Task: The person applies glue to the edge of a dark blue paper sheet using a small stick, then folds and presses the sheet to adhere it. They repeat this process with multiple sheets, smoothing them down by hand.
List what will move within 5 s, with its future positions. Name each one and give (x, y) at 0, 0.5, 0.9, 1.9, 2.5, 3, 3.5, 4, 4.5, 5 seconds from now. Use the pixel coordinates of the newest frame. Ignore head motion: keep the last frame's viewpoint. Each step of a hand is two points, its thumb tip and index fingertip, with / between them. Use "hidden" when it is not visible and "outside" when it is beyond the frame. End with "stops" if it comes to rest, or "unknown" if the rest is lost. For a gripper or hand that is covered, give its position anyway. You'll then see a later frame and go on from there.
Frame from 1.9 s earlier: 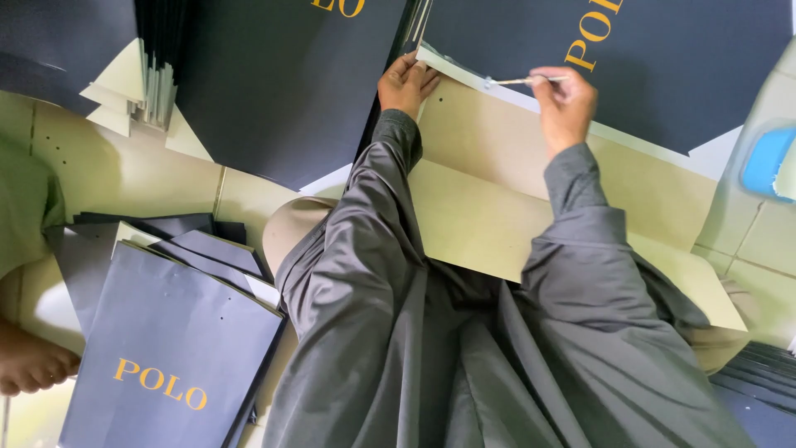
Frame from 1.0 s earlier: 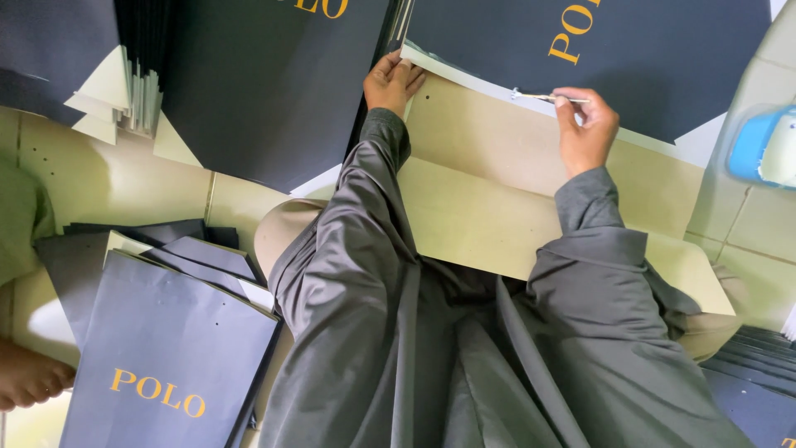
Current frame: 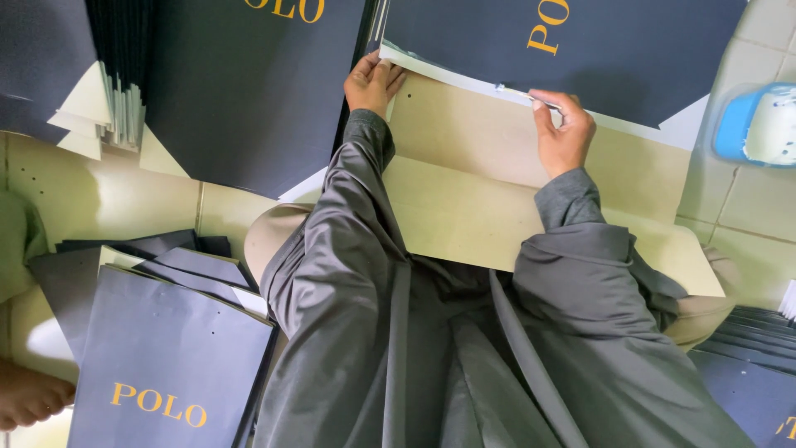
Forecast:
small wooden glue stick: (531, 97) (495, 80) (534, 96) (510, 92) (544, 100) (476, 76) (563, 109) (532, 102) (554, 107) (493, 89)
right hand: (541, 103)/(533, 93) (506, 83)/(493, 79) (541, 104)/(529, 97) (520, 97)/(517, 88) (553, 101)/(549, 95) (486, 81)/(479, 73) (573, 113)/(570, 105) (545, 104)/(543, 101) (564, 108)/(561, 105) (505, 92)/(502, 91)

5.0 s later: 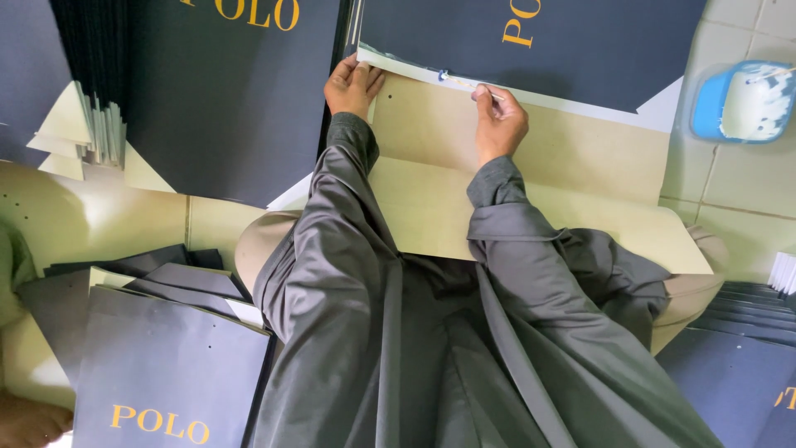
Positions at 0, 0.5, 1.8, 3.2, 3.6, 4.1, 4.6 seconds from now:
small wooden glue stick: (471, 86) (520, 103) outside (712, 90) (565, 82) stops
right hand: (483, 88)/(480, 87) (531, 106)/(527, 105) outside (730, 83)/(729, 88) (576, 72)/(578, 82) (569, 74)/(571, 87) (573, 69)/(576, 81)

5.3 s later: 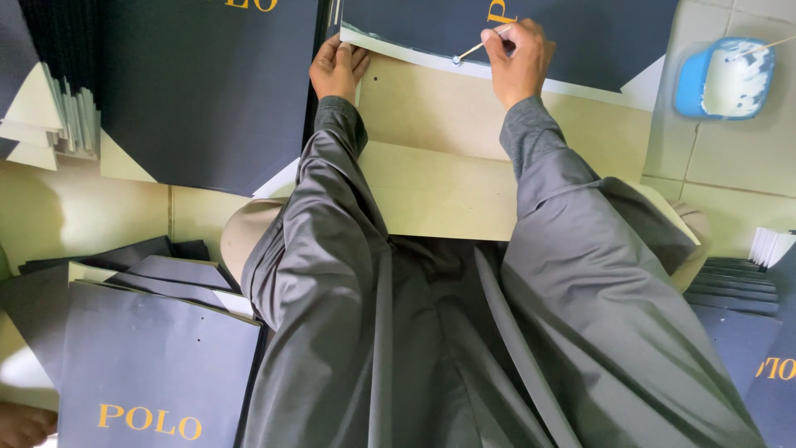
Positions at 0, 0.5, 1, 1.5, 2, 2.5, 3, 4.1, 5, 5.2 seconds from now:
small wooden glue stick: (483, 45) (581, 69) (524, 60) (550, 75) (567, 77) (589, 84) (569, 76) (756, 83) (742, 108) (751, 103)
right hand: (485, 31)/(489, 46) (593, 56)/(595, 69) (529, 46)/(532, 59) (561, 65)/(561, 70) (576, 70)/(574, 74) (605, 83)/(603, 82) (574, 76)/(569, 73) (774, 82)/(767, 84) (766, 107)/(749, 108) (772, 102)/(758, 105)

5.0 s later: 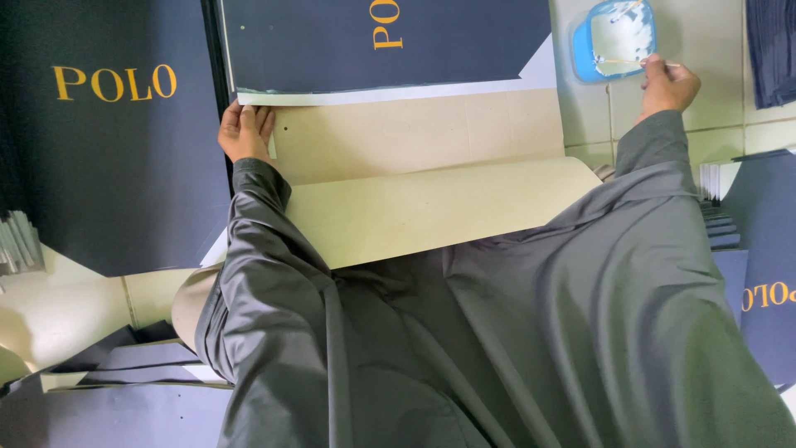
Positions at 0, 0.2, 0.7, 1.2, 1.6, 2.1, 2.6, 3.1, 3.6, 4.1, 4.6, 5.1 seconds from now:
small wooden glue stick: (637, 62) (641, 57) (527, 67) (518, 69) (474, 68) (536, 67) (487, 69) (541, 72) (490, 79) (508, 84) (519, 89) (537, 82)
right hand: (656, 56)/(643, 61) (658, 52)/(648, 57) (536, 55)/(538, 58) (525, 57)/(528, 64) (477, 56)/(479, 62) (544, 56)/(548, 61) (488, 59)/(492, 64) (546, 58)/(548, 66) (496, 69)/(497, 71) (506, 78)/(502, 80) (530, 86)/(523, 84) (546, 82)/(540, 77)

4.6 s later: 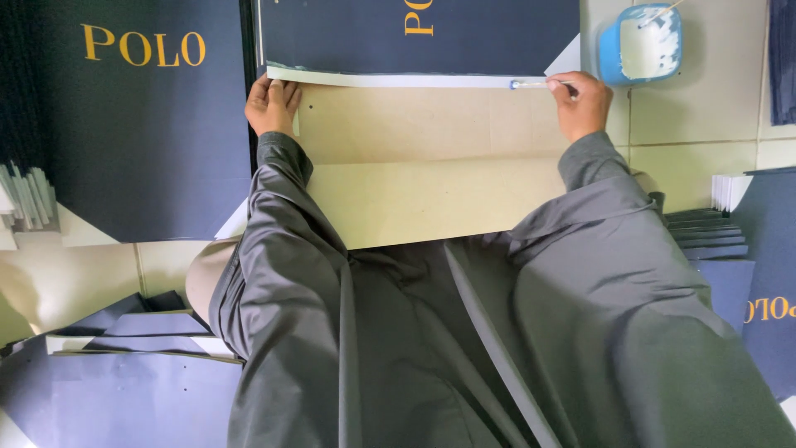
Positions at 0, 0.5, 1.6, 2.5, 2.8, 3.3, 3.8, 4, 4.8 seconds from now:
small wooden glue stick: (544, 85) (561, 79) (666, 61) (592, 69) (546, 67) (600, 70) (570, 64) (599, 68) (602, 72)
right hand: (554, 82)/(547, 80) (571, 79)/(565, 74) (680, 60)/(673, 54) (602, 62)/(598, 62) (559, 59)/(552, 59) (616, 63)/(607, 68) (585, 55)/(579, 59) (616, 57)/(608, 60) (615, 61)/(608, 63)

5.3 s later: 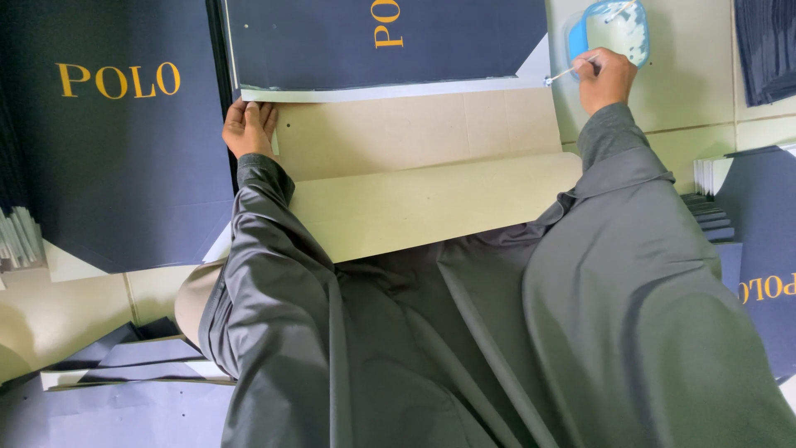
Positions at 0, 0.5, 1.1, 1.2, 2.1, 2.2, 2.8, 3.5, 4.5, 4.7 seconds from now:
small wooden glue stick: (571, 70) (489, 67) (550, 66) (536, 67) (544, 72) (532, 69) (640, 44) (597, 78) hidden hidden
right hand: (581, 60)/(574, 63) (492, 58)/(487, 64) (559, 54)/(552, 58) (540, 55)/(536, 61) (546, 63)/(541, 67) (539, 60)/(531, 63) (648, 47)/(654, 27) (436, 217)/(425, 204) (406, 81)/(408, 83) (404, 80)/(408, 84)

